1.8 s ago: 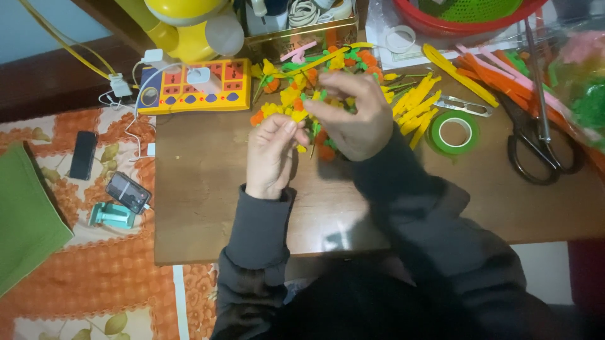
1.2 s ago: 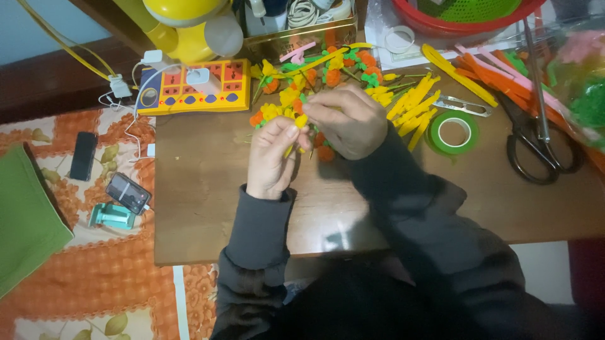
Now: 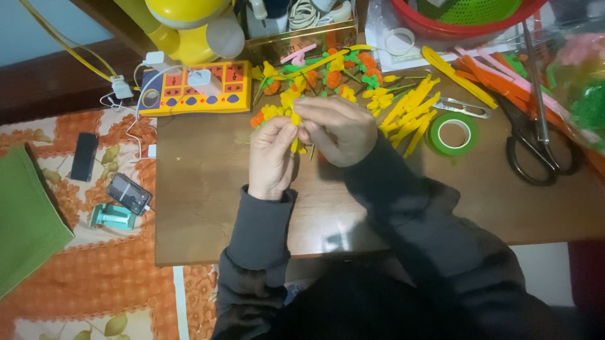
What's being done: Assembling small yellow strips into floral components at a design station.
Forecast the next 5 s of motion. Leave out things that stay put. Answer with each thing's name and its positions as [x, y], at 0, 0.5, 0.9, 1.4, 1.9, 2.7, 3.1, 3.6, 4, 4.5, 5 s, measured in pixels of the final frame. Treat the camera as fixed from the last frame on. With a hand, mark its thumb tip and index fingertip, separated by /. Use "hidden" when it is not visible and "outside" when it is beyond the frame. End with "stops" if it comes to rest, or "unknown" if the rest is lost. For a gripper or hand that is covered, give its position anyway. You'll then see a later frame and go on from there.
left hand: [293, 124]/[300, 123] [293, 124]/[299, 123] [293, 123]/[298, 124] [293, 121]/[290, 116] [299, 120]/[297, 113] [304, 123]/[306, 117] [301, 123]/[304, 113] [309, 124]/[303, 109] [302, 124]/[303, 115] [301, 124]/[307, 120] [301, 124]/[299, 116]
right hand: [306, 120]/[297, 108] [307, 117]/[297, 111] [304, 119]/[298, 112] [302, 118]/[300, 116] [304, 111]/[301, 109] [304, 114]/[301, 108] [306, 116]/[300, 107] [306, 116]/[305, 109] [308, 118]/[305, 104] [309, 122]/[302, 119] [305, 121]/[299, 117]

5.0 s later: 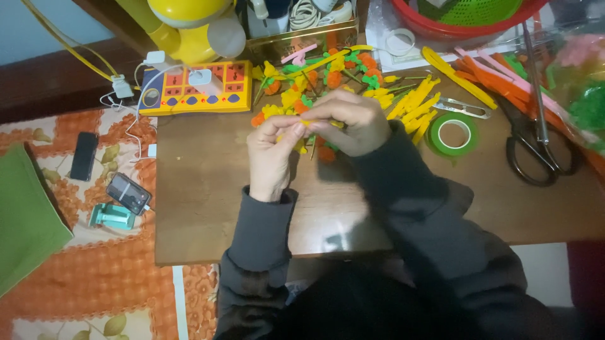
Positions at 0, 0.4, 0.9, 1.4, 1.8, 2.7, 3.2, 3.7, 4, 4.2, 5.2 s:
yellow pipe cleaner flower piece: [305, 124] [304, 121] [305, 122] [306, 125] [307, 125] [303, 117] [296, 120] [289, 125] [303, 135] [301, 122] [290, 127]
left hand: [302, 124]/[300, 116] [298, 121]/[297, 114] [301, 122]/[299, 115] [300, 122]/[297, 114] [303, 122]/[304, 119] [305, 125]/[302, 123] [303, 124]/[308, 127] [301, 124]/[301, 121] [307, 130]/[304, 124] [307, 124]/[299, 119] [306, 127]/[306, 117]
right hand: [307, 121]/[300, 117] [308, 128]/[304, 99] [307, 123]/[304, 113] [307, 124]/[301, 118] [306, 126]/[305, 121] [317, 121]/[316, 112] [314, 127]/[307, 118] [307, 127]/[301, 120] [310, 124]/[311, 124] [317, 120]/[317, 115] [312, 130]/[305, 123]

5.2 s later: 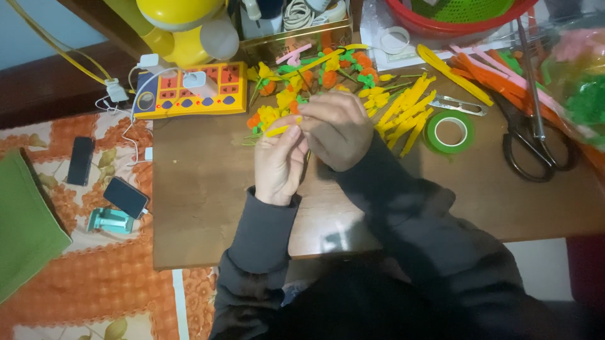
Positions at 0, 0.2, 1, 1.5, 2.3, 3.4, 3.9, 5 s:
yellow pipe cleaner flower piece: [284, 128] [283, 128] [293, 130] [296, 139] [316, 127] [314, 114] [300, 119] [294, 117]
left hand: [300, 127]/[300, 117] [300, 127]/[299, 117] [281, 121]/[296, 124] [292, 131]/[294, 141] [308, 131]/[305, 132] [305, 128]/[313, 134] [301, 127]/[308, 127] [293, 121]/[296, 116]
right hand: [305, 131]/[299, 124] [305, 130]/[299, 124] [304, 129]/[298, 120] [303, 141]/[297, 133] [308, 130]/[313, 128] [312, 122]/[309, 126] [403, 98]/[399, 76] [462, 150]/[454, 140]

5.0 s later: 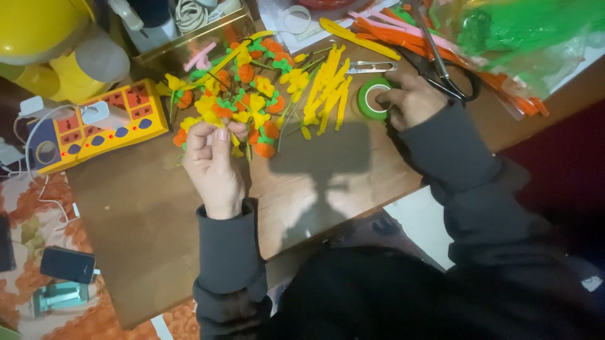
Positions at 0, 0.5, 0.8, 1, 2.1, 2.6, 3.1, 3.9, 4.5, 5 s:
green floral tape roll: [378, 98] [360, 91] [369, 64] [372, 61] hidden [374, 63] [363, 54] [343, 103] stops
left hand: [221, 127]/[223, 121] [223, 129]/[217, 131] [224, 129]/[219, 131] [222, 129]/[215, 128] [226, 129]/[222, 128] [225, 131]/[220, 126] [223, 131]/[220, 125] [238, 128]/[231, 121] [236, 132]/[218, 110] [224, 128]/[211, 113]
right hand: [391, 108]/[381, 101] [373, 97]/[364, 85] [383, 73]/[373, 54] [388, 67]/[374, 58] [353, 71]/[359, 69] [377, 7]/[373, 14] [369, 12]/outside [255, 122]/[248, 118] [252, 128]/[243, 124] [254, 122]/[247, 122]

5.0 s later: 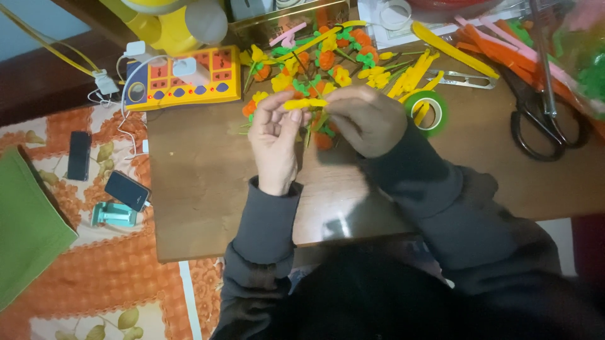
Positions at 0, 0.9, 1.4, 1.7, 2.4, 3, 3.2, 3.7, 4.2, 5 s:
yellow pipe cleaner flower piece: [304, 104] [260, 114] [289, 118] [295, 108] [312, 103] [317, 103] [322, 103] [321, 105] [293, 96] [276, 91]
green floral tape roll: [425, 113] [425, 113] [425, 113] [425, 113] [425, 113] [425, 113] [425, 113] [425, 113] [425, 113] [433, 103]
left hand: [295, 108]/[287, 91] [291, 107]/[297, 108] [306, 120]/[309, 112] [300, 110]/[302, 96] [307, 110]/[305, 96] [313, 115]/[307, 93] [314, 117]/[311, 97] [317, 117]/[314, 99] [291, 109]/[286, 99] [276, 104]/[270, 95]
right hand: [325, 110]/[319, 108] [327, 99]/[327, 99] [332, 97]/[333, 95] [329, 102]/[329, 100] [332, 105]/[332, 103] [334, 107]/[327, 105] [331, 109]/[321, 106] [331, 114]/[320, 109] [459, 75]/[459, 51] [442, 128]/[442, 109]

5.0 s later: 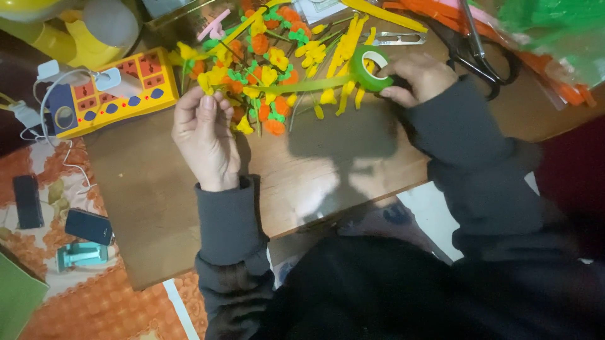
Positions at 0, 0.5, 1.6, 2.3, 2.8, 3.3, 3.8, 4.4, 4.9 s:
yellow pipe cleaner flower piece: [206, 85] [198, 86] [225, 100] [265, 112] [268, 112] [254, 89] [252, 88] [249, 98] [249, 101]
green floral tape roll: [372, 68] [395, 85] [413, 86] [402, 81] stops
left hand: [210, 99]/[201, 90] [203, 100]/[193, 94] [225, 109]/[219, 98] [259, 113]/[255, 105] [258, 113]/[257, 106] [249, 100]/[236, 80] [250, 98]/[244, 84] [259, 101]/[248, 89] [257, 99]/[251, 93]
right hand: [385, 91]/[382, 73] [418, 92]/[405, 92] [431, 109]/[424, 87] [318, 112]/[306, 95] [278, 99]/[254, 90] [269, 87]/[255, 70] [262, 93]/[251, 77] [264, 92]/[253, 78] [260, 92]/[249, 83]

